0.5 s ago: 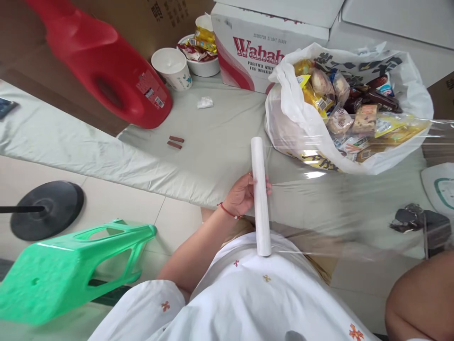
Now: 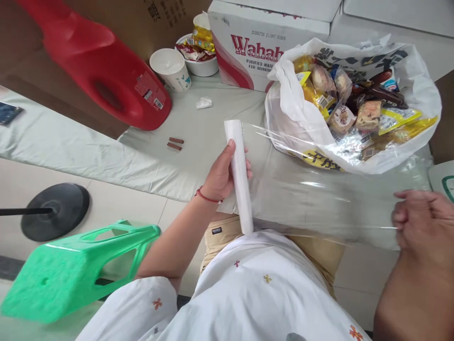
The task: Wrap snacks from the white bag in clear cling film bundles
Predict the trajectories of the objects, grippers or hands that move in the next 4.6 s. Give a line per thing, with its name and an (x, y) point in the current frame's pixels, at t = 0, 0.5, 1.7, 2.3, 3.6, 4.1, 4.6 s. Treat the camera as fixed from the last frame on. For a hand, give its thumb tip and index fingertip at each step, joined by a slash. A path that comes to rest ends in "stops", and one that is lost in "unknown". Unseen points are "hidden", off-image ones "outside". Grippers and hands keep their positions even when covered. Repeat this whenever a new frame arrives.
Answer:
roll of cling film: (240, 176) (229, 203) (162, 163) (158, 144) (155, 155) stops
clear cling film sheet: (323, 185) (286, 206) (288, 197) (293, 197) (314, 205) (310, 203) (282, 193)
left hand: (238, 140)/(244, 155) (274, 164)/(245, 187) (188, 126)/(167, 138) (180, 132)/(160, 129) (299, 223)/(302, 217) (302, 170)/(298, 174) (250, 156)/(247, 166)
right hand: (406, 190)/(397, 195) (384, 201)/(386, 190) (323, 187)/(320, 195) (332, 192)/(328, 198) (381, 188)/(370, 189) (355, 195)/(355, 196) (324, 170)/(320, 171)

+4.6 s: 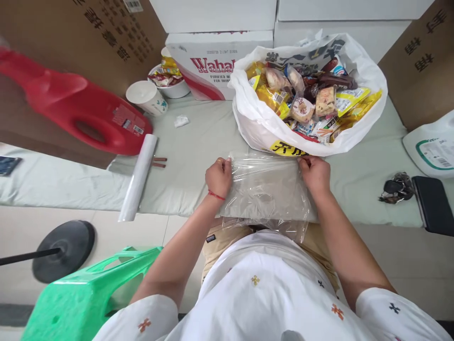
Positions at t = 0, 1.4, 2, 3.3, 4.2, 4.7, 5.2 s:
red and green snack packet: hidden (307, 138) (307, 138) (300, 136) (334, 46) (327, 65) (429, 46)
brown cocoa snack packet: hidden hidden hidden hidden hidden (333, 79) (413, 100)
left hand: (228, 159)/(227, 170) (231, 207)/(229, 215) (249, 189)/(251, 181) (241, 191)/(243, 175) stops
right hand: (300, 159)/(299, 161) (296, 206)/(291, 199) (295, 224)/(291, 236) (299, 144)/(301, 137) (327, 63)/(348, 58) (331, 82)/(341, 65) (421, 70)/(404, 59)

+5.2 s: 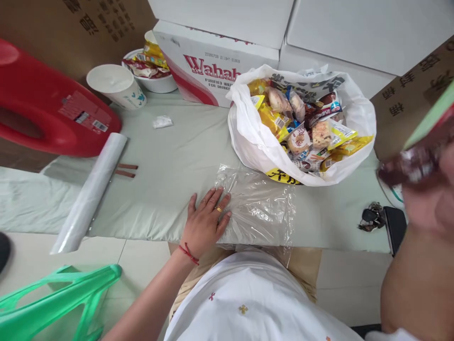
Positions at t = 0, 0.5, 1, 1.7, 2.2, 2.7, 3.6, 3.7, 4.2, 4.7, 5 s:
clear cling film sheet: (255, 207) (255, 207) (255, 207) (255, 207) (255, 207) (255, 207) (254, 217) (256, 213) (257, 212) (240, 214) (242, 215)
red and green snack packet: (433, 118) (246, 190) (250, 199) (246, 190) (245, 190) (247, 188) (256, 184) (263, 182) (277, 221) (254, 199) (249, 197)
brown cocoa snack packet: (415, 163) (253, 212) (254, 200) (254, 201) (248, 205) (253, 197) (261, 192) (268, 190) (276, 207) (250, 215) (244, 212)
right hand: (430, 142)/(408, 121) (254, 208)/(257, 206) (254, 196)/(258, 190) (246, 210)/(261, 195) (246, 210)/(253, 207) (251, 206)/(259, 200) (260, 199)/(265, 195) (265, 198)/(269, 194) (265, 207)/(266, 207) (250, 211)/(251, 203) (238, 192)/(229, 188)

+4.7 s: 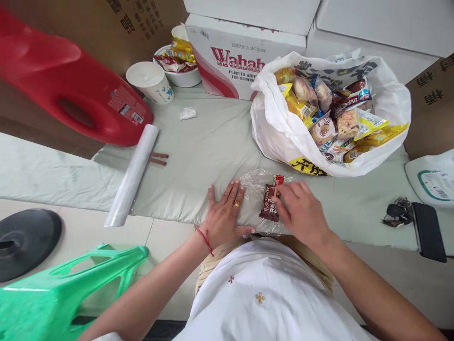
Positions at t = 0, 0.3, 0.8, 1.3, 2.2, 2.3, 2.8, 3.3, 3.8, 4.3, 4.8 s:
red and green snack packet: (279, 185) (275, 185) (268, 184) stops
brown cocoa snack packet: (271, 203) (264, 201) (264, 201) (264, 201) (264, 201) (264, 201) (264, 201) (257, 201) (262, 202) stops
white plastic bag of snacks: (329, 114) (329, 114) (329, 114) (329, 114) (329, 114) (329, 114) (329, 114) (329, 114) (329, 114) (329, 114) (333, 103)
left hand: (256, 228)/(245, 189) (252, 231)/(252, 197) (252, 231)/(253, 200) (252, 231)/(253, 200) (253, 231)/(253, 201) (252, 230)/(253, 201) (244, 198)/(252, 191) (253, 185)/(247, 165) (250, 182)/(248, 166) (249, 192)/(249, 174) (248, 190)/(249, 174)
right hand: (273, 198)/(272, 190) (258, 181)/(249, 177) (245, 167)/(243, 169) (247, 168)/(246, 168) (243, 154)/(240, 158) (238, 150)/(236, 155) (222, 148)/(220, 151) (258, 219)/(249, 203) (285, 181)/(294, 177) (300, 196)/(300, 203) (293, 147)/(286, 141)

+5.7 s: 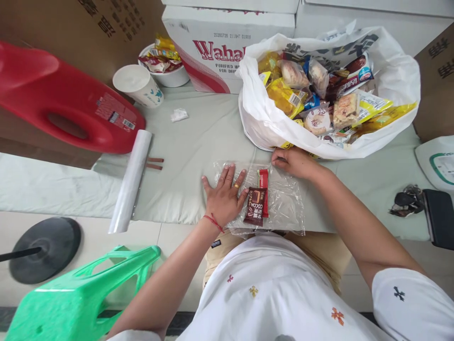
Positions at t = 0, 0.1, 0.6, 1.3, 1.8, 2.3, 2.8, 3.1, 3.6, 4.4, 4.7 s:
clear cling film sheet: (262, 197) (263, 194) (262, 192) (262, 192) (262, 192) (262, 192) (262, 192) (262, 192) (263, 192) (278, 193) (277, 193)
red and green snack packet: (265, 189) (265, 189) (265, 189) (265, 189) (265, 189) (263, 175) (262, 172) (271, 193) stops
brown cocoa snack packet: (255, 206) (255, 206) (255, 206) (255, 206) (255, 206) (256, 200) (253, 192) (258, 190) stops
left hand: (247, 188)/(245, 171) (247, 188)/(245, 171) (245, 185)/(239, 167) (245, 184)/(241, 167) (244, 184)/(241, 166) (244, 184)/(241, 167) (241, 184)/(241, 166) (241, 182)/(241, 165) (223, 166)/(213, 164) (265, 156)/(266, 157) (268, 182)/(275, 181)
right hand: (275, 163)/(275, 166) (275, 157)/(275, 161) (288, 149)/(283, 152) (280, 219)/(274, 209) (284, 223)/(277, 216) (257, 213)/(250, 185) (260, 206)/(242, 187) (323, 143)/(315, 138) (236, 232)/(227, 226) (294, 223)/(290, 221) (302, 191)/(306, 187)

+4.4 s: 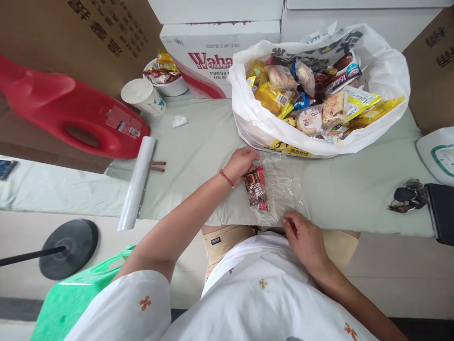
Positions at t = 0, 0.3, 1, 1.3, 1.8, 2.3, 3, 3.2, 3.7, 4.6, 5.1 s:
clear cling film sheet: (273, 191) (272, 191) (251, 180) (255, 181) (258, 189) (255, 183) (257, 182) (258, 188) (256, 186) (399, 195) hidden
red and green snack packet: (262, 188) (262, 188) (258, 176) (260, 179) (263, 191) (263, 184) (262, 186) (262, 189) (259, 186) (401, 188) hidden
brown cocoa snack packet: (253, 188) (253, 188) (250, 182) (253, 182) (255, 188) (255, 187) (255, 187) (255, 189) (254, 188) (396, 200) hidden
left hand: (258, 156)/(258, 157) (261, 180)/(268, 179) (238, 169)/(242, 166) (251, 159)/(250, 158) (230, 151)/(233, 150) (246, 201)/(257, 201) (261, 194)/(258, 183) (260, 193)/(258, 183) (258, 203)/(262, 181) (266, 203)/(268, 197) (271, 208)/(274, 206)
right hand: (288, 220)/(284, 219) (295, 188)/(299, 185) (248, 196)/(246, 193) (249, 199)/(246, 193) (281, 248)/(268, 245) (264, 202)/(258, 204) unknown

